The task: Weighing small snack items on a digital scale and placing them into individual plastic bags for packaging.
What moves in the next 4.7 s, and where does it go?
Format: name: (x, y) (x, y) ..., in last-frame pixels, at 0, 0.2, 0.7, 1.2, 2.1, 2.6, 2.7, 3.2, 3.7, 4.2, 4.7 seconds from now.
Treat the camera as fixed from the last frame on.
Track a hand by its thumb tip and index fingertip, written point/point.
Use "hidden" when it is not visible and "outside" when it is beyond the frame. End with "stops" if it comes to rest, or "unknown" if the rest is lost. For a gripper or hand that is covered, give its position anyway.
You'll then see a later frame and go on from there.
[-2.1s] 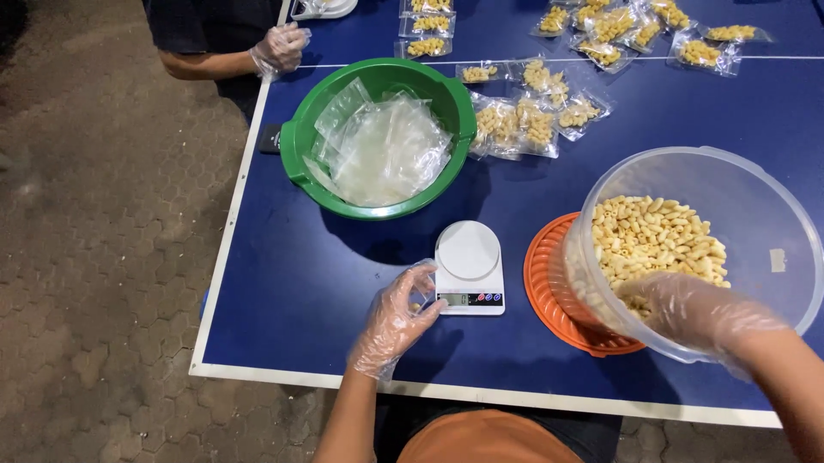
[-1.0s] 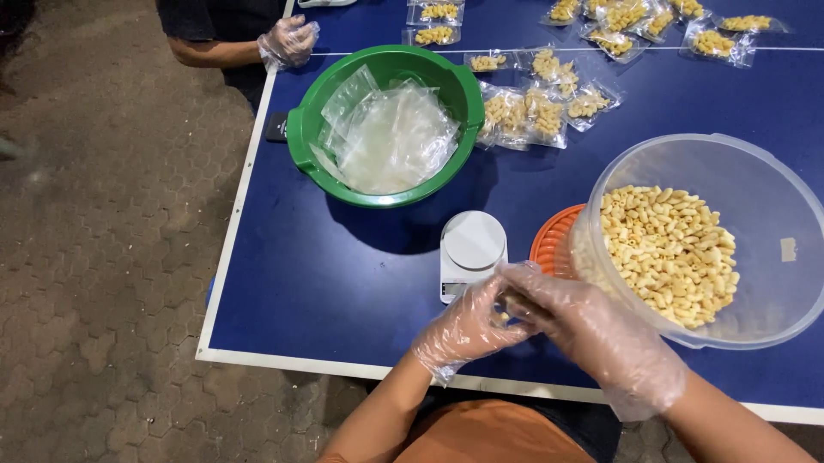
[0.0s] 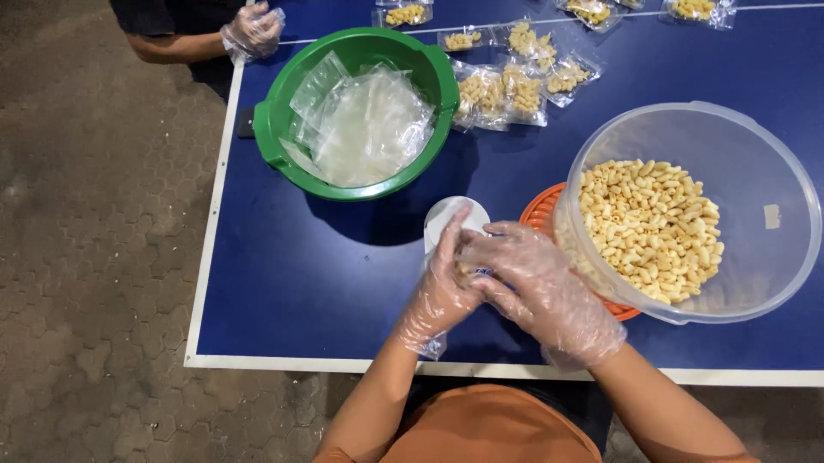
small clear plastic snack bag: (467, 264) (476, 274) (464, 253) (464, 233) (457, 226) (457, 226) (457, 226) (460, 233) (453, 253) (460, 319) (474, 337)
left hand: (505, 282)/(473, 211) (514, 319)/(488, 207) (446, 244)/(434, 210) (439, 234)/(419, 206) (383, 235)/(387, 217) (408, 233)/(408, 217) (417, 231)/(416, 221) (436, 240)/(422, 217) (468, 258)/(443, 226) (465, 300)/(461, 287) (458, 307)/(462, 307)
right hand: (468, 289)/(464, 258) (451, 325)/(468, 288) (484, 258)/(499, 224) (492, 236)/(500, 209) (513, 226)/(517, 203) (505, 225)/(509, 204) (504, 225)/(508, 204) (510, 247)/(507, 222) (469, 271)/(469, 239) (462, 307)/(465, 293) (475, 306)/(474, 300)

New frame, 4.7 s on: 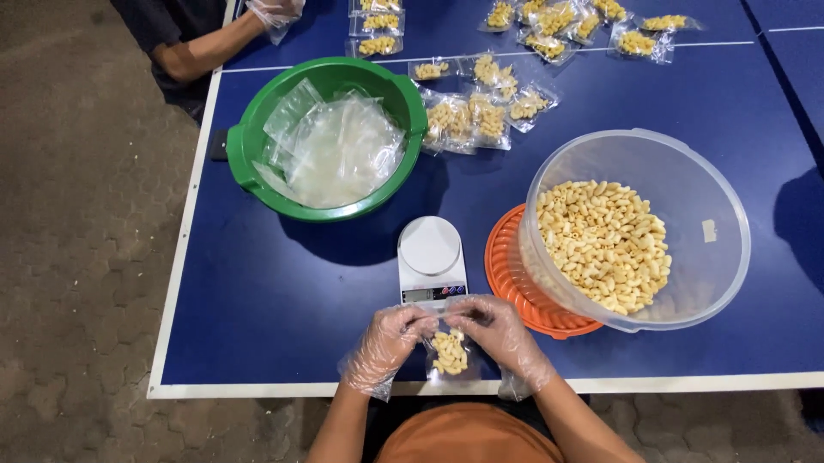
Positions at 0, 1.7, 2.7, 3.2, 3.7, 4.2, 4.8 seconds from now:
small clear plastic snack bag: (448, 349) (449, 115) stops
small clear plastic snack bag: hidden hidden (331, 122) (407, 187) (437, 244) (442, 252) (423, 306)
left hand: (432, 320)/(436, 320) (435, 168)/(446, 171) (336, 128)/(318, 119) (361, 180)/(379, 169) (394, 271)/(453, 216) (486, 251)/(464, 222) (452, 315)/(435, 308)
right hand: (448, 319)/(447, 313) (478, 320)/(479, 321) (477, 322)/(477, 319) (487, 297)/(477, 287) (461, 256)/(472, 218) (483, 250)/(481, 234) (516, 321)/(484, 295)

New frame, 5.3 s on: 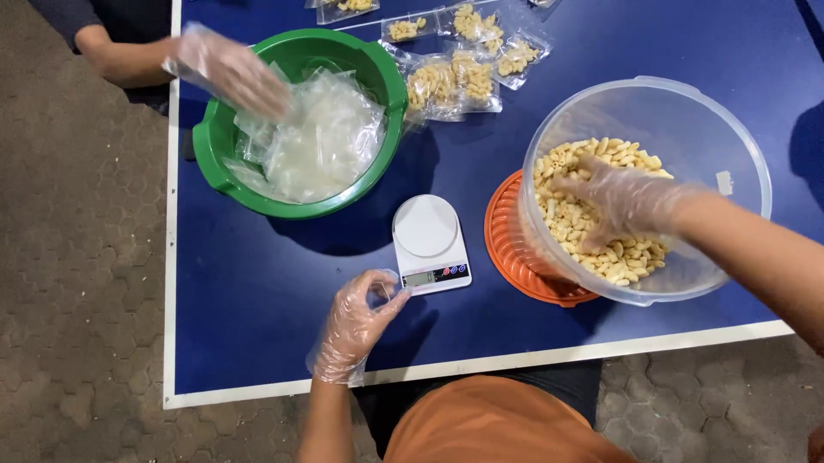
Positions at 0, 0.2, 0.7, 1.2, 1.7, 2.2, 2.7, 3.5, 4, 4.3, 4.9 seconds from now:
small clear plastic snack bag: (381, 293) (396, 292) (415, 285) (490, 214) (481, 220) (461, 215) (462, 141) (413, 234) (437, 252) (451, 291) (436, 300)
left hand: (407, 293)/(396, 286) (420, 293)/(407, 286) (449, 287)/(439, 276) (521, 208)/(504, 178) (512, 221)/(486, 171) (496, 214)/(467, 159) (498, 144)/(483, 101) (449, 210)/(432, 216) (482, 251)/(454, 229) (488, 305)/(475, 275) (471, 305)/(459, 286)
right hand: (586, 243)/(548, 179) (586, 229)/(565, 199) (588, 209)/(608, 220) (503, 193)/(488, 188) (507, 200)/(461, 153) (482, 270)/(455, 200) (316, 441)/(336, 446) (583, 214)/(573, 220) (585, 254)/(582, 262) (584, 235)/(572, 227) (580, 199)/(566, 176)

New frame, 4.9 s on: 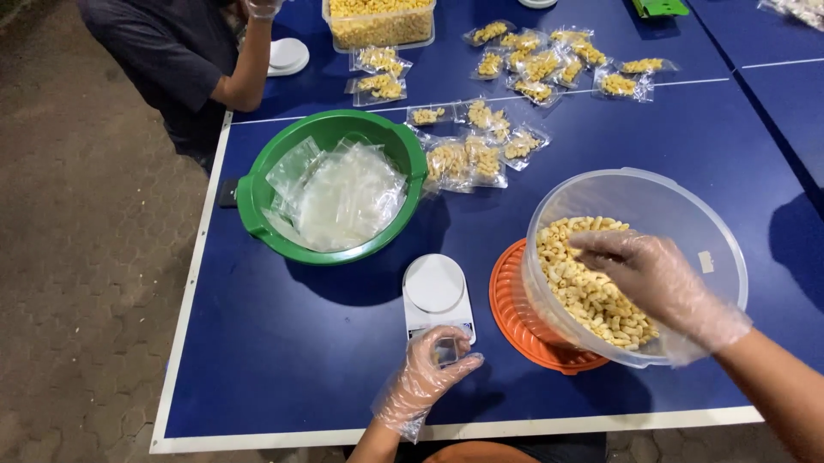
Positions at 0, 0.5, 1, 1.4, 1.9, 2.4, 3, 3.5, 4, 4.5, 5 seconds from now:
small clear plastic snack bag: (447, 351) (485, 356) (499, 363) (398, 328) (372, 335) (382, 316) (483, 367) (392, 324) (373, 312) (376, 310) (451, 326)
left hand: (480, 359)/(469, 340) (522, 369)/(509, 335) (529, 380)/(530, 346) (416, 315)/(407, 315) (378, 324)/(380, 322) (391, 308)/(390, 308) (512, 370)/(503, 333) (403, 328)/(404, 310) (383, 312)/(375, 299) (386, 309)/(380, 295) (477, 327)/(470, 307)
right hand: (582, 264)/(569, 244) (500, 318)/(488, 343) (492, 363)/(486, 360) (566, 245)/(559, 239) (560, 258)/(579, 264) (577, 256)/(573, 243) (499, 365)/(474, 352) (545, 271)/(535, 266) (588, 281)/(602, 273) (590, 289)/(607, 282) (522, 319)/(507, 298)

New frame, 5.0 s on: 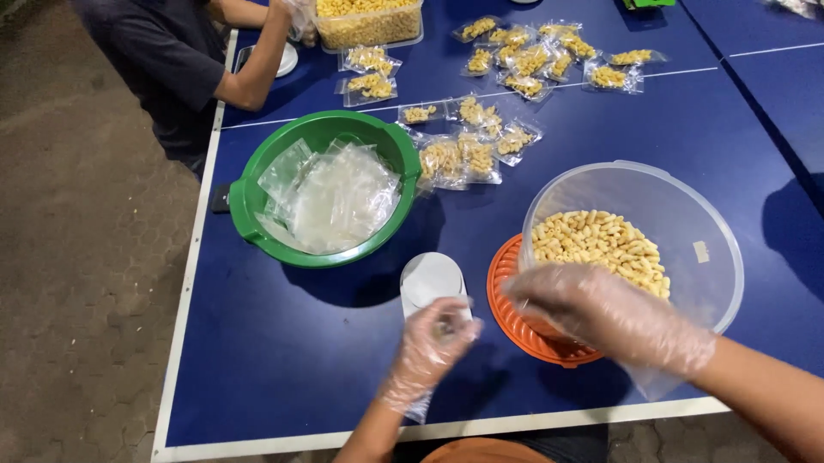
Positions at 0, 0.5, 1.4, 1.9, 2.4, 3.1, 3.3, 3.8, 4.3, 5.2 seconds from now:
small clear plastic snack bag: (448, 327) (490, 350) (361, 320) (389, 307) (486, 326) (497, 350) (504, 346) (439, 332) (328, 349) (442, 331)
left hand: (474, 326)/(466, 307) (520, 359)/(506, 333) (368, 317)/(365, 309) (406, 288)/(398, 290) (514, 324)/(508, 307) (533, 354)/(525, 332) (544, 356)/(532, 334) (464, 344)/(462, 322) (347, 349)/(338, 345) (471, 331)/(464, 317)
right hand: (518, 318)/(502, 297) (507, 352)/(479, 361) (572, 283)/(587, 278) (592, 269)/(597, 259) (538, 287)/(523, 280) (518, 352)/(499, 337) (519, 337)/(487, 285) (556, 258)/(544, 247) (592, 306)/(592, 309) (537, 316)/(511, 286)

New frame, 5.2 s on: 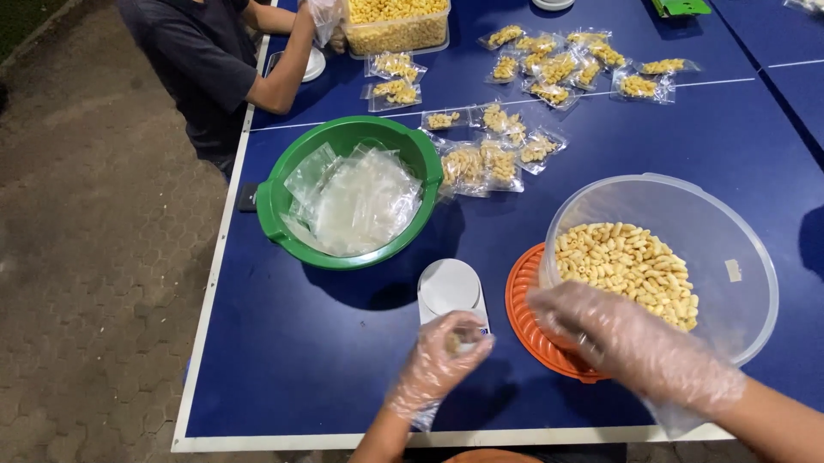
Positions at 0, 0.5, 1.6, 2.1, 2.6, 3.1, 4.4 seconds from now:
small clear plastic snack bag: (461, 340) (485, 372) (449, 395) (398, 364) (399, 348) (404, 360) (519, 379)
left hand: (489, 342)/(483, 327) (506, 380)/(510, 359) (480, 410)/(485, 383) (407, 366)/(405, 352) (412, 353)/(409, 341) (425, 342)/(418, 336) (560, 388)/(557, 354)
right hand: (559, 330)/(533, 299) (495, 380)/(486, 365) (446, 408)/(432, 357) (611, 307)/(593, 282) (636, 326)/(640, 327) (617, 281)/(612, 293) (537, 381)/(528, 402)

